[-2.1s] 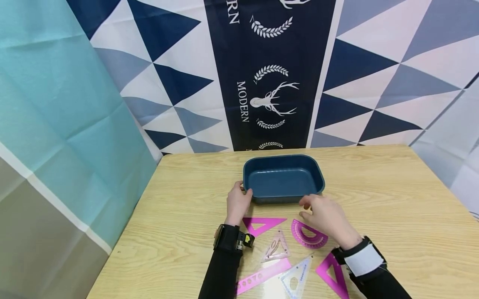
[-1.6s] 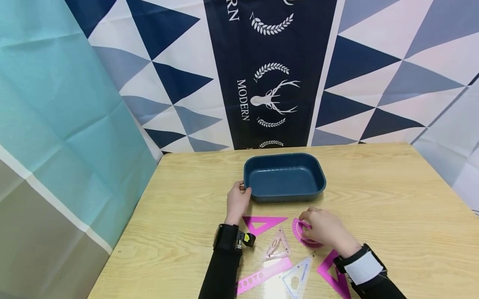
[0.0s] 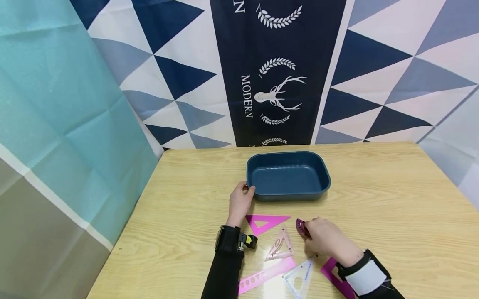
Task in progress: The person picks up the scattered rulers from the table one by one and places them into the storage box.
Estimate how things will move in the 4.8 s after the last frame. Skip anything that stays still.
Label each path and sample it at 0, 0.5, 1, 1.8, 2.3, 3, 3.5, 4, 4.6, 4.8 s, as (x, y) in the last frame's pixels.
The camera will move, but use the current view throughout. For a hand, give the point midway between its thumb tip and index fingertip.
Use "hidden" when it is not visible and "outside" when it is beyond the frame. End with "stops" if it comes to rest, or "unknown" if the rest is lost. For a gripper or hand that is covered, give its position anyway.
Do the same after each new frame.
magenta plastic protractor: (303, 229) (302, 224) (304, 221) (301, 194) (299, 173) (295, 182) (293, 189) stops
right hand: (318, 241) (316, 231) (322, 222) (315, 189) (316, 175) (311, 183) (306, 185) (305, 188) (305, 193) (305, 192)

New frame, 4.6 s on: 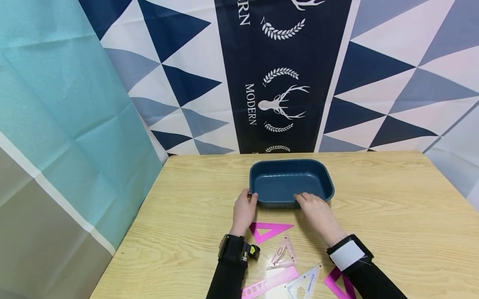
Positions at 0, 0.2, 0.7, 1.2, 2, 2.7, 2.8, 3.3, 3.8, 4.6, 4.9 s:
right hand: (308, 200) (308, 199) (307, 206) (300, 221) (293, 252) (297, 255) (297, 256) (298, 258) (299, 259) (296, 253) (295, 248)

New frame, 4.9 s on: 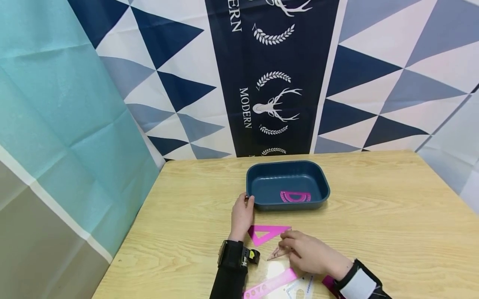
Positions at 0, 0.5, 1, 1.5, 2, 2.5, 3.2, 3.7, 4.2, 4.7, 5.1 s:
small clear pink set square: (280, 252) (275, 243) (280, 218) (292, 197) (293, 197) (293, 197) (292, 198) (292, 198) (292, 199) hidden hidden
right hand: (292, 249) (289, 240) (294, 217) (307, 198) (306, 202) (307, 202) (304, 204) stops

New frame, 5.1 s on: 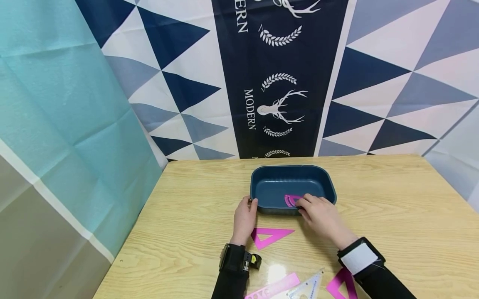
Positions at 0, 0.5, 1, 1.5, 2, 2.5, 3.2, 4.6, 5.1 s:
right hand: (306, 208) (308, 198) (304, 205) (294, 223) (286, 235) (284, 237) (287, 243) (289, 249) (282, 250)

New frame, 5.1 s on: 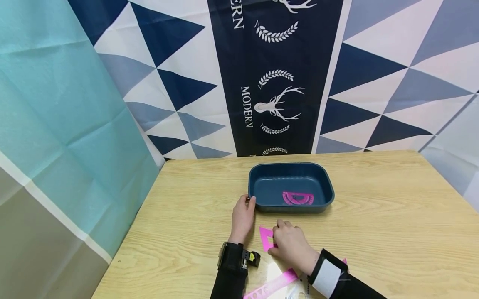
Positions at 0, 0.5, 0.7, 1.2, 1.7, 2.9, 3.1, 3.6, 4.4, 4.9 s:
narrow magenta set square: (269, 239) (268, 239) (268, 238) (273, 236) (276, 236) (284, 207) (287, 201) (290, 196) (291, 198) (290, 201)
right hand: (281, 248) (279, 243) (279, 240) (287, 234) (290, 233) (298, 206) (302, 201) (305, 195) (308, 199) (307, 202)

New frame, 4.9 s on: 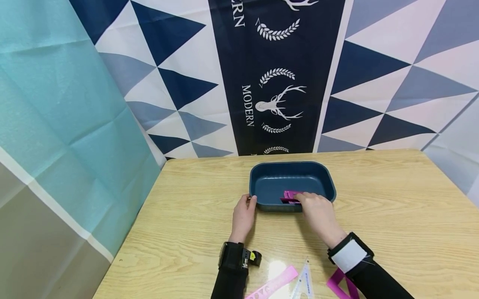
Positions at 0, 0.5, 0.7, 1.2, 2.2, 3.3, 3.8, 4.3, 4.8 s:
right hand: (308, 201) (307, 201) (309, 200) (311, 201) (320, 209) (330, 259) (331, 273) (328, 281) (332, 285)

